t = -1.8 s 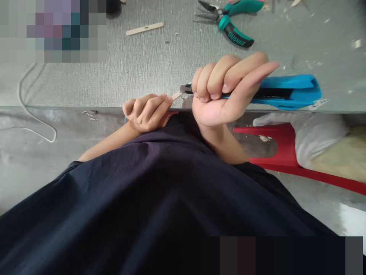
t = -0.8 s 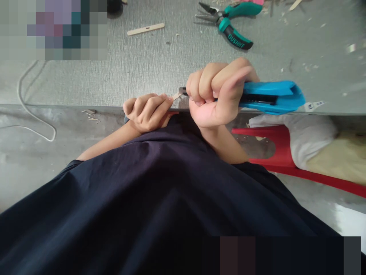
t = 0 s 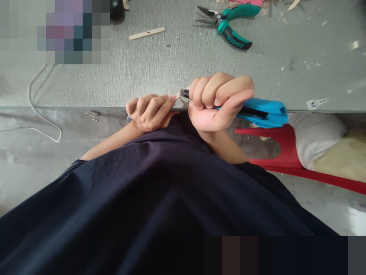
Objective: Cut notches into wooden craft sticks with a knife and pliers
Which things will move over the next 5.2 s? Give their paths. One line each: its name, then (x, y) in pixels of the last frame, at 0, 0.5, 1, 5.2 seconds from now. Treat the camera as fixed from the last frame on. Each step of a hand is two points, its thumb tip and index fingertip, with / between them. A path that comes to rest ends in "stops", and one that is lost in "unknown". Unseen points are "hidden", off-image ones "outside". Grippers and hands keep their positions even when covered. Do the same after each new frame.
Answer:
blue utility knife: (239, 108) (239, 106) (241, 102) (193, 98)
wooden craft stick: (177, 97) (177, 96) (177, 97) (173, 89)
right hand: (256, 95)/(211, 109) (256, 94)/(211, 107) (246, 85)/(214, 102) (194, 99)/(179, 97)

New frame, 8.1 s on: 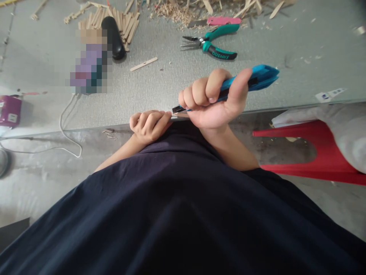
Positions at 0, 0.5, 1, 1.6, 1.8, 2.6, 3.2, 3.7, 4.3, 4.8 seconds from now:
blue utility knife: (228, 88) (224, 92) (220, 92) (219, 93) (218, 94) (219, 103) (221, 106) (226, 104) (227, 106) (221, 104)
right hand: (251, 54)/(214, 100) (240, 79)/(209, 109) (283, 78)/(207, 96) (264, 96)/(208, 97) (268, 92)/(205, 97) (269, 86)/(207, 111) (295, 87)/(211, 111) (314, 80)/(216, 109) unknown

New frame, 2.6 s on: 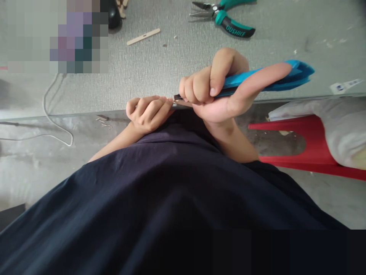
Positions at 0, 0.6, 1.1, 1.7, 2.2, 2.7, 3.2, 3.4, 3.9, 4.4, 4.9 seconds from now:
blue utility knife: (243, 82) (244, 86) (249, 85) (250, 87) (243, 84) (242, 85) (243, 85) (243, 83) (240, 89) (246, 89) (246, 88)

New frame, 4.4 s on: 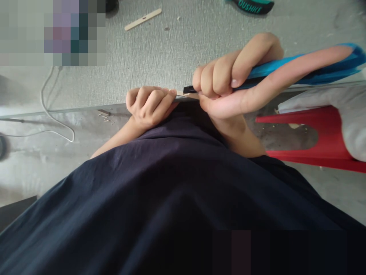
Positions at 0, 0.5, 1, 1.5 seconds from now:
blue utility knife: (271, 73) (271, 73) (267, 69) (270, 62)

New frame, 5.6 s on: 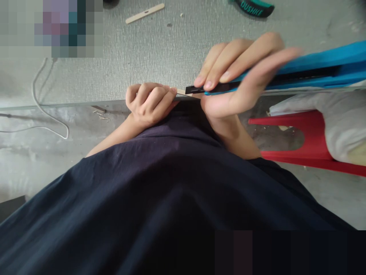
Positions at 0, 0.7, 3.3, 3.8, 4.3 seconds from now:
blue utility knife: (273, 76) (273, 49) (262, 92) (258, 97) (261, 96)
wooden craft stick: (185, 92) (177, 77) (187, 90) stops
left hand: (176, 102)/(170, 91) (177, 105)/(166, 88) (187, 103)/(182, 83) stops
right hand: (300, 23)/(221, 78) (297, 14)/(220, 52) (280, 72)/(208, 83) (283, 79)/(210, 87) (243, 65)/(205, 88)

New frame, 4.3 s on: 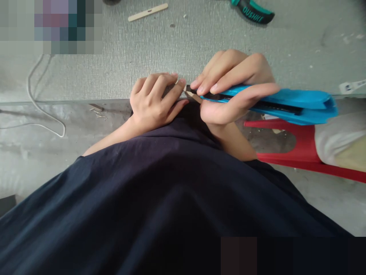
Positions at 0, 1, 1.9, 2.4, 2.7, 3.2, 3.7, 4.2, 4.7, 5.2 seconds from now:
blue utility knife: (261, 100) (267, 98) (268, 96) (267, 100) (266, 102) (269, 104) (268, 108) (269, 99) stops
right hand: (245, 70)/(206, 90) (296, 89)/(214, 86) (296, 104)/(212, 87) unknown

